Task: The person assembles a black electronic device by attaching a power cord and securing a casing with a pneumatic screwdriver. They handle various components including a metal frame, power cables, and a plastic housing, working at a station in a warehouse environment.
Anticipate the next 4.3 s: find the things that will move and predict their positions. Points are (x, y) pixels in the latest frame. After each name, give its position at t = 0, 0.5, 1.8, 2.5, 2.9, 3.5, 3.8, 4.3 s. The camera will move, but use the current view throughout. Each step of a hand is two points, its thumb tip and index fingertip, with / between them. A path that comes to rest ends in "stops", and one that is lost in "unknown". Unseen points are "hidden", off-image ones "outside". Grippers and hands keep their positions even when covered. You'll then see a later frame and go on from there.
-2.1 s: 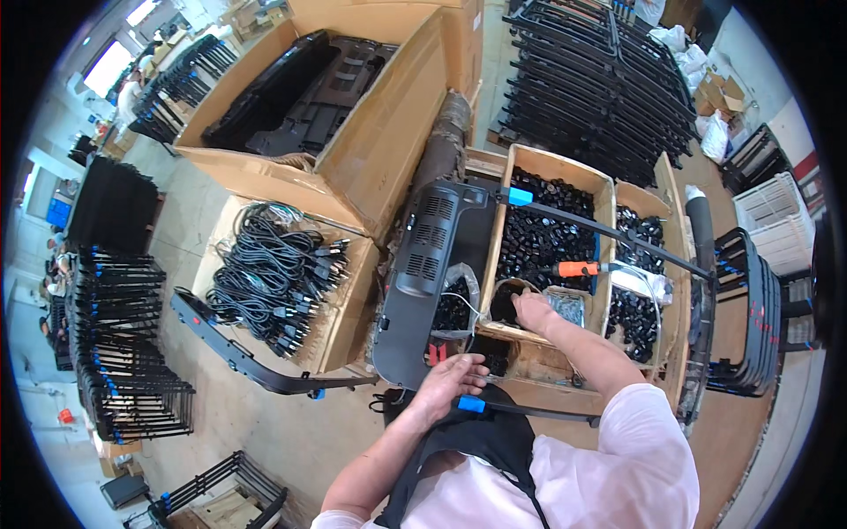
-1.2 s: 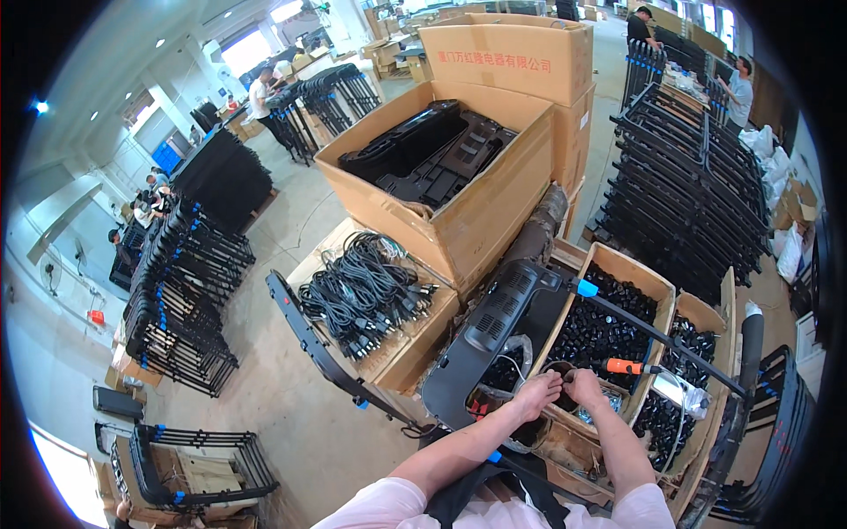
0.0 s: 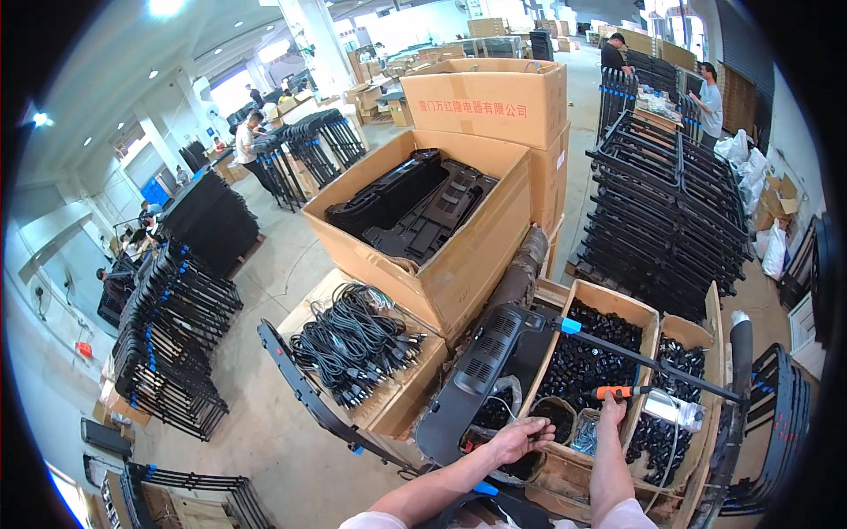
orange pneumatic screwdriver: (614, 391) (594, 389) (529, 394) (513, 349) (516, 318) (506, 315) (495, 302) (496, 298)
handful of small black screws: (536, 435) (519, 446) (492, 405) (496, 408) (494, 419) (488, 409) (486, 404) (481, 395)
left hand: (540, 421)/(547, 424) (523, 431)/(531, 433) (488, 385)/(497, 388) (494, 390)/(506, 391) (494, 398)/(505, 404) (489, 395)/(497, 397) (486, 389)/(497, 391) (480, 373)/(489, 378)
right hand: (604, 392)/(611, 391) (581, 388)/(599, 378) (515, 397)/(531, 373) (499, 353)/(516, 333) (500, 320)/(515, 302) (491, 320)/(504, 301) (482, 314)/(491, 297) (483, 312)/(490, 297)

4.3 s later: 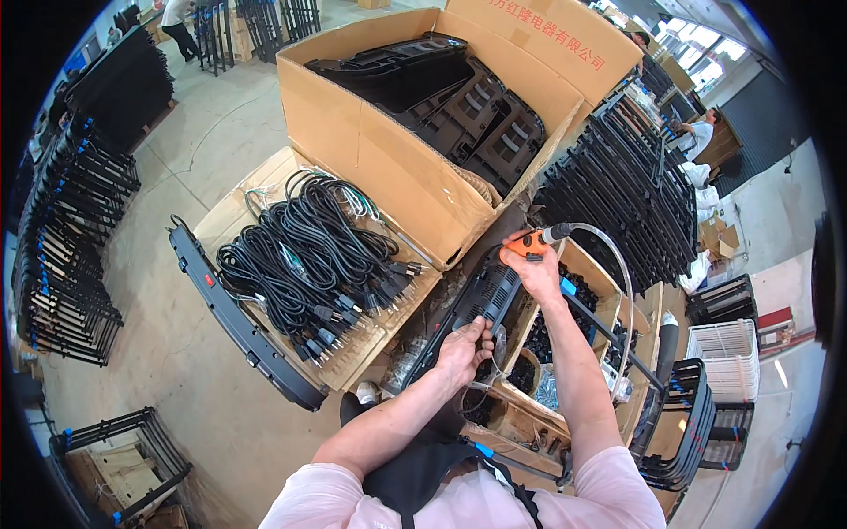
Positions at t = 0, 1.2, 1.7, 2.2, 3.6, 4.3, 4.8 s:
orange pneumatic screwdriver: (527, 243) (543, 312) (537, 283) (531, 272) (524, 368) (491, 357) (479, 350)
handful of small black screws: (478, 344) (478, 327) hidden hidden (453, 375) hidden hidden
left hand: (479, 318)/(489, 325) (470, 297)/(485, 300) (486, 329)/(500, 332) (486, 360)/(493, 364) (446, 354)/(461, 357) (450, 380)/(464, 380) (442, 379)/(454, 382)
right hand: (505, 253)/(513, 236) (521, 315)/(533, 287) (516, 284)/(530, 263) (508, 275)/(521, 254) (501, 375)/(513, 343) (468, 362)/(479, 334) (457, 358)/(464, 334)

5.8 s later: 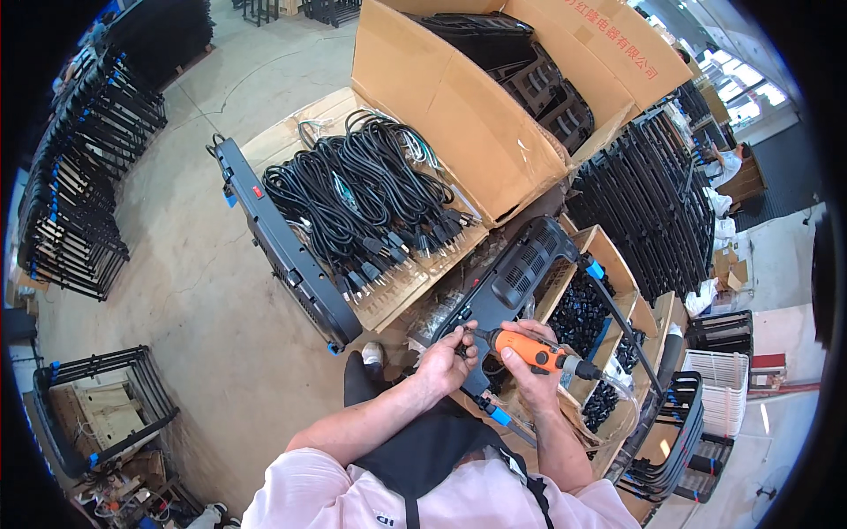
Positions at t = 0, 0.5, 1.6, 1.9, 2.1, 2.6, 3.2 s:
orange pneumatic screwdriver: (528, 349) (511, 338) (556, 499) (530, 487) (515, 465) (515, 411) (542, 417)
black metal frame with plastic housing: (508, 284) (508, 284) (508, 284) (508, 284) (509, 280) (498, 276) (488, 280)
left hand: (459, 326)/(473, 325) (464, 333)/(476, 338) (565, 316)/(564, 322) (553, 342)/(542, 360) (526, 415)/(512, 403) (518, 410)/(491, 401) (514, 412)/(489, 405)
right hand: (506, 352)/(522, 323) (488, 340)/(499, 319) (545, 494)/(558, 485) (524, 482)/(533, 475) (516, 461)/(516, 457) (525, 414)/(519, 412) (547, 440)/(539, 434)

